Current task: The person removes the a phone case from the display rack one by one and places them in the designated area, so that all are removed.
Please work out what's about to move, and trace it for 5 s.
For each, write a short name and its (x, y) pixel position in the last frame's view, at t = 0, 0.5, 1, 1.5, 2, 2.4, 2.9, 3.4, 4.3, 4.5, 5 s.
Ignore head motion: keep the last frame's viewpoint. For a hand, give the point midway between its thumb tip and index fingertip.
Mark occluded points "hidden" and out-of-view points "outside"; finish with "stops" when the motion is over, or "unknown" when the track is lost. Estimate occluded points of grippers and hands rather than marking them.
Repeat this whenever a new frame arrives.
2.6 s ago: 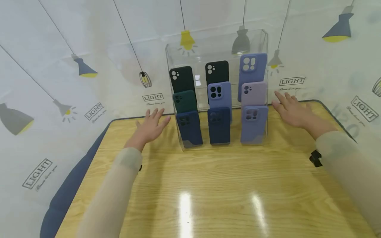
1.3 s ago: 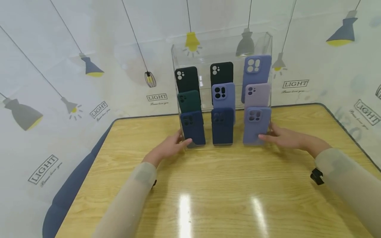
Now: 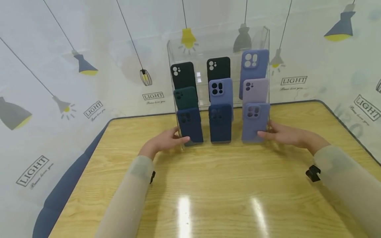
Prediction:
periwinkle blue phone case: (255, 123) (255, 123) (250, 125) (251, 124) (268, 106) (272, 138) (274, 168) (271, 169) stops
right hand: (257, 123) (265, 110) (257, 118) (257, 116) (280, 96) (281, 124) (274, 149) (271, 151) (272, 149) (272, 149) (268, 126)

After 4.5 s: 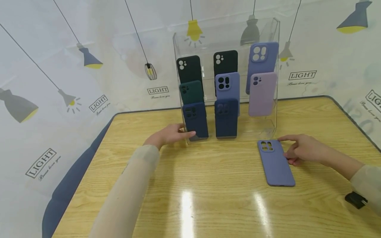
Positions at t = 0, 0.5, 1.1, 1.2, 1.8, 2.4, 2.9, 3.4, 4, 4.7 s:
navy blue phone case: (226, 118) (226, 118) (226, 118) (226, 118) (226, 118) (226, 121) (226, 120) (230, 117) (229, 134) (234, 161)
right hand: (278, 145) (275, 122) (247, 103) (243, 104) (234, 108) (231, 113) (232, 110) (236, 105) (235, 118) (236, 142)

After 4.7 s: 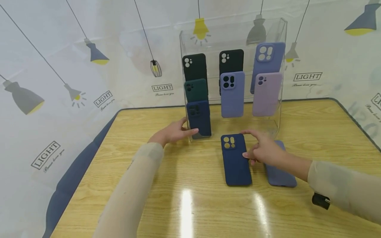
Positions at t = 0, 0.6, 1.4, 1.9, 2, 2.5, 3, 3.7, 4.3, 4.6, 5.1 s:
right hand: (239, 141) (240, 146) (241, 148) (241, 145) (241, 143) (230, 130) (217, 114) (205, 108) stops

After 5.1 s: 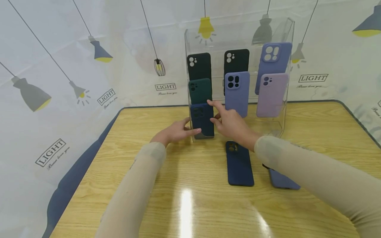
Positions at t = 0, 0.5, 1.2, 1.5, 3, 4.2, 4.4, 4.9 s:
navy blue phone case: (202, 121) (202, 121) (205, 99) (205, 129) (202, 164) stops
right hand: (208, 111) (209, 112) (214, 89) (214, 114) (209, 147) stops

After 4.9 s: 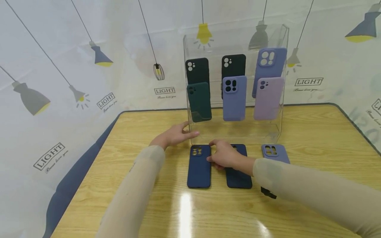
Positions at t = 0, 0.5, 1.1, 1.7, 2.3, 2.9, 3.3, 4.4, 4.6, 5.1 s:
periwinkle blue phone case: (276, 157) (276, 157) (276, 157) (276, 157) (276, 157) (276, 157) (278, 166) (280, 172) (279, 173) (258, 168)
navy blue phone case: (239, 170) (239, 170) (239, 170) (227, 168) (218, 168) stops
right hand: (207, 150) (203, 150) (208, 150) (218, 165) (209, 164) (249, 162) (266, 161) (277, 158) (275, 157) (254, 151)

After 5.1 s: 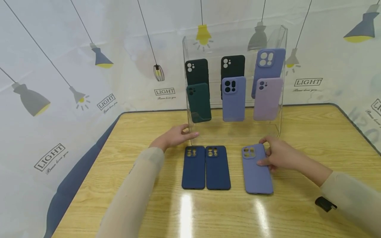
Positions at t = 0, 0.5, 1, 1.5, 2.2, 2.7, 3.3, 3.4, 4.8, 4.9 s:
periwinkle blue phone case: (257, 169) (243, 166) (241, 167) (241, 167) (238, 168) stops
right hand: (254, 152) (243, 150) (243, 151) (242, 152) (239, 153) (238, 151) (256, 96) (263, 89) (274, 89) (274, 89)

